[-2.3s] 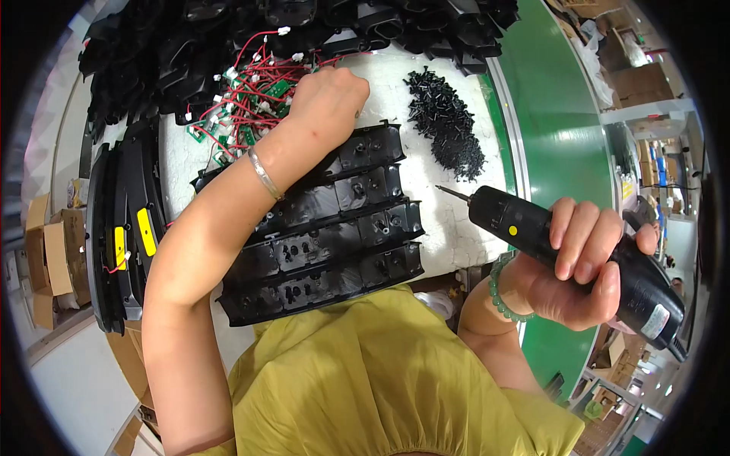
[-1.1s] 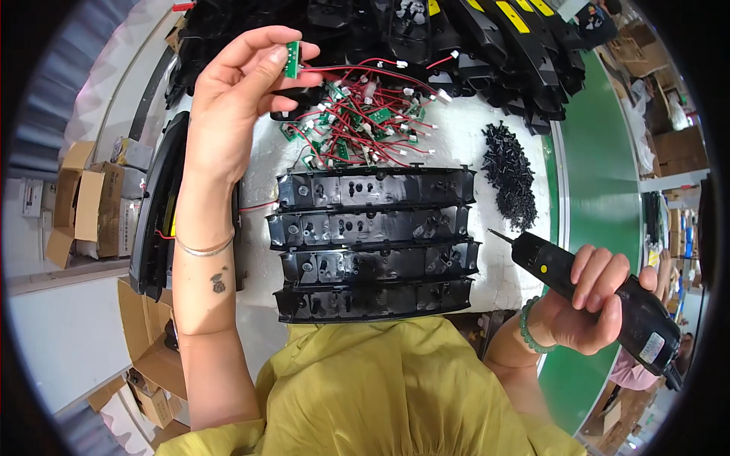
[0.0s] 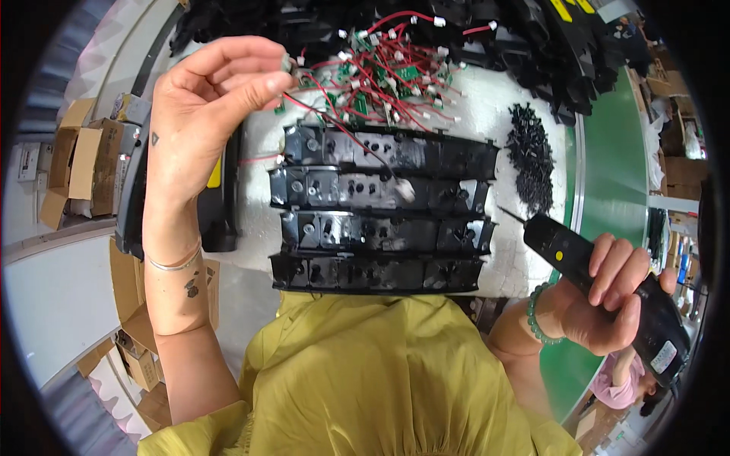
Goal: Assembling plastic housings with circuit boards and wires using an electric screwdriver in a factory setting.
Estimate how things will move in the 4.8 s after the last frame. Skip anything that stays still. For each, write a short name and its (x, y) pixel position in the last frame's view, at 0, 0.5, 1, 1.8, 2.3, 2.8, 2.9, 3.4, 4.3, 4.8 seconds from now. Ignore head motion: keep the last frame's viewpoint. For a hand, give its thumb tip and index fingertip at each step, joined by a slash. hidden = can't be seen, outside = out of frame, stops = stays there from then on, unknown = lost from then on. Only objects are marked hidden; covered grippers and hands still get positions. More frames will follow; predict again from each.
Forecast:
black electric screwdriver: (599, 277) (517, 259) (474, 334) (421, 366) (407, 367) (390, 373) (402, 379) (602, 220) (551, 344) (550, 359)
green circuit board with red wire: (285, 68) (362, 234) (361, 291) (370, 276) (373, 276) (373, 275) (374, 274) (362, 276) hidden hidden
left hand: (279, 85)/(284, 57) (346, 240)/(351, 220) (345, 301)/(349, 292) (349, 293)/(359, 279) (353, 289)/(360, 281) (359, 288)/(370, 283) (352, 293)/(368, 279) (352, 285)/(357, 277) (431, 237)/(447, 233) (428, 262)/(435, 253)
right hand: (631, 311)/(674, 270) (562, 320)/(623, 240) (495, 418)/(564, 384) (420, 429)/(468, 417) (399, 429)/(440, 422) (355, 422)/(403, 416) (368, 417)/(391, 410) (605, 196)/(631, 182) (565, 430)/(620, 414) (564, 451)/(616, 429)

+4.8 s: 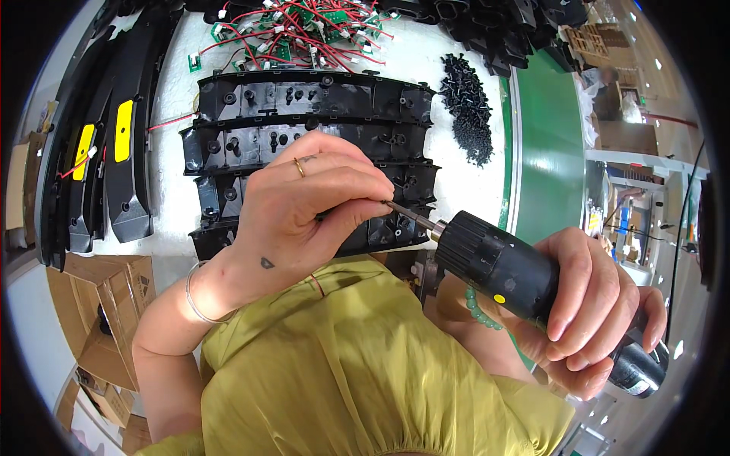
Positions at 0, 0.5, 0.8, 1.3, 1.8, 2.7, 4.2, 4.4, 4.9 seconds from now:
black electric screwdriver: (547, 291) (522, 307) (404, 326) (357, 323) (331, 330) (531, 72) (547, 292) (543, 303) (416, 320)
left hand: (372, 209)/(381, 195) (349, 236)/(361, 202) (276, 272)/(261, 238) (286, 261)/(280, 241) (282, 255)/(279, 244) (279, 262)/(268, 238) (359, 216)/(365, 204) (357, 226)/(364, 216) (278, 267)/(275, 237)
right hand: (600, 384)/(645, 345) (565, 406)/(623, 372) (426, 438)/(496, 425) (358, 431)/(404, 410) (304, 411)/(356, 401) (521, 48)/(535, 39) (596, 395)/(643, 354) (596, 398)/(644, 352) (432, 426)/(496, 408)

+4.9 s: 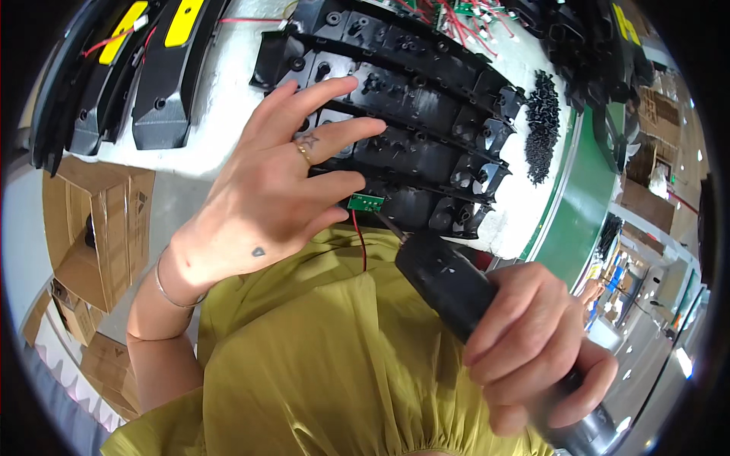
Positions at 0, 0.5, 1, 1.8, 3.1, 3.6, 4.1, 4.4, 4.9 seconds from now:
black electric screwdriver: (502, 325) (448, 331) (414, 332) (611, 237) (612, 270) (617, 270) (613, 289) (613, 296) (606, 303)
small black screw: hidden hidden hidden hidden hidden (549, 175) (573, 188) (573, 191) (561, 193)
left hand: (328, 224)/(340, 190) (328, 212)/(338, 193) (339, 206)/(337, 196) (301, 177)/(313, 157) (538, 176)/(543, 168) (541, 173)/(545, 167) (549, 181)/(553, 176) (550, 186)/(554, 181) (527, 179)/(546, 182)
right hand: (493, 429)/(561, 415) (421, 436)/(488, 416) (379, 428)/(444, 415) (625, 223)/(638, 218) (629, 289)/(651, 284) (632, 297)/(651, 293) (628, 329)/(653, 322) (627, 341)/(652, 333) (622, 343)/(642, 334)

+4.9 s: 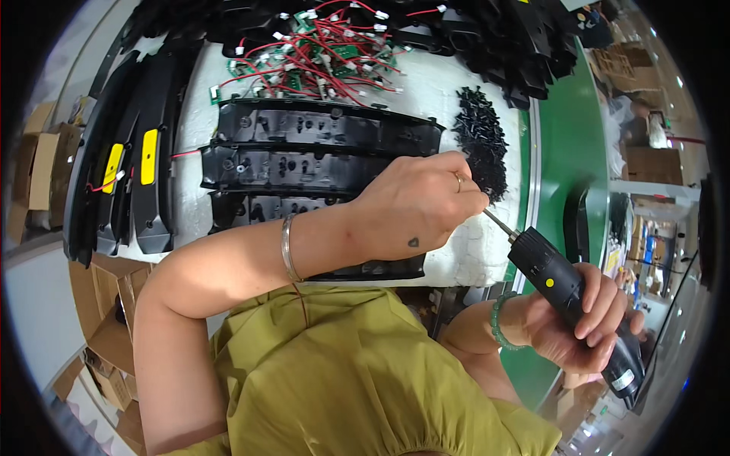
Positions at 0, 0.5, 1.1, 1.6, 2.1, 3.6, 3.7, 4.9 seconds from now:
black electric screwdriver: (579, 306) (573, 280) (568, 271) (569, 268) (468, 282) (388, 288) (389, 287) (332, 303)
green circuit board with red wire: (214, 93) (219, 94) (223, 95) (137, 78) (311, 218) (308, 239) (308, 239) (317, 242)
small black screw: (484, 210) (463, 195) (457, 198) (453, 198) hidden (283, 219) (283, 218) hidden
left hand: (455, 207)/(475, 203) (263, 26)/(266, 23) (213, 94)/(223, 84) (123, 59)/(144, 29) (299, 231)/(301, 218) (304, 229)/(307, 216) (305, 230)/(308, 216) (306, 229)/(320, 215)
right hand: (609, 346)/(640, 324) (606, 310)/(635, 283) (600, 293)/(628, 269) (603, 297)/(633, 269) (519, 340)/(586, 291) (399, 351)/(470, 313) (399, 350)/(470, 310) (311, 371)/(363, 350)

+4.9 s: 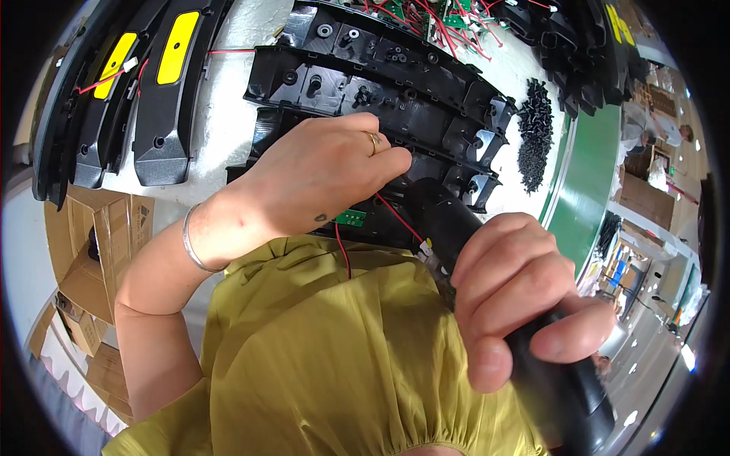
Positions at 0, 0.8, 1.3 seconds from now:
black electric screwdriver: (508, 296) (611, 278) (595, 242)
green circuit board with red wire: (380, 194) (382, 163) (385, 187)
left hand: (370, 176)/(395, 164) (357, 175)/(374, 164) (389, 174)/(409, 157)
right hand: (465, 373)/(557, 349) (611, 308)/(643, 293) (601, 237)/(627, 224)

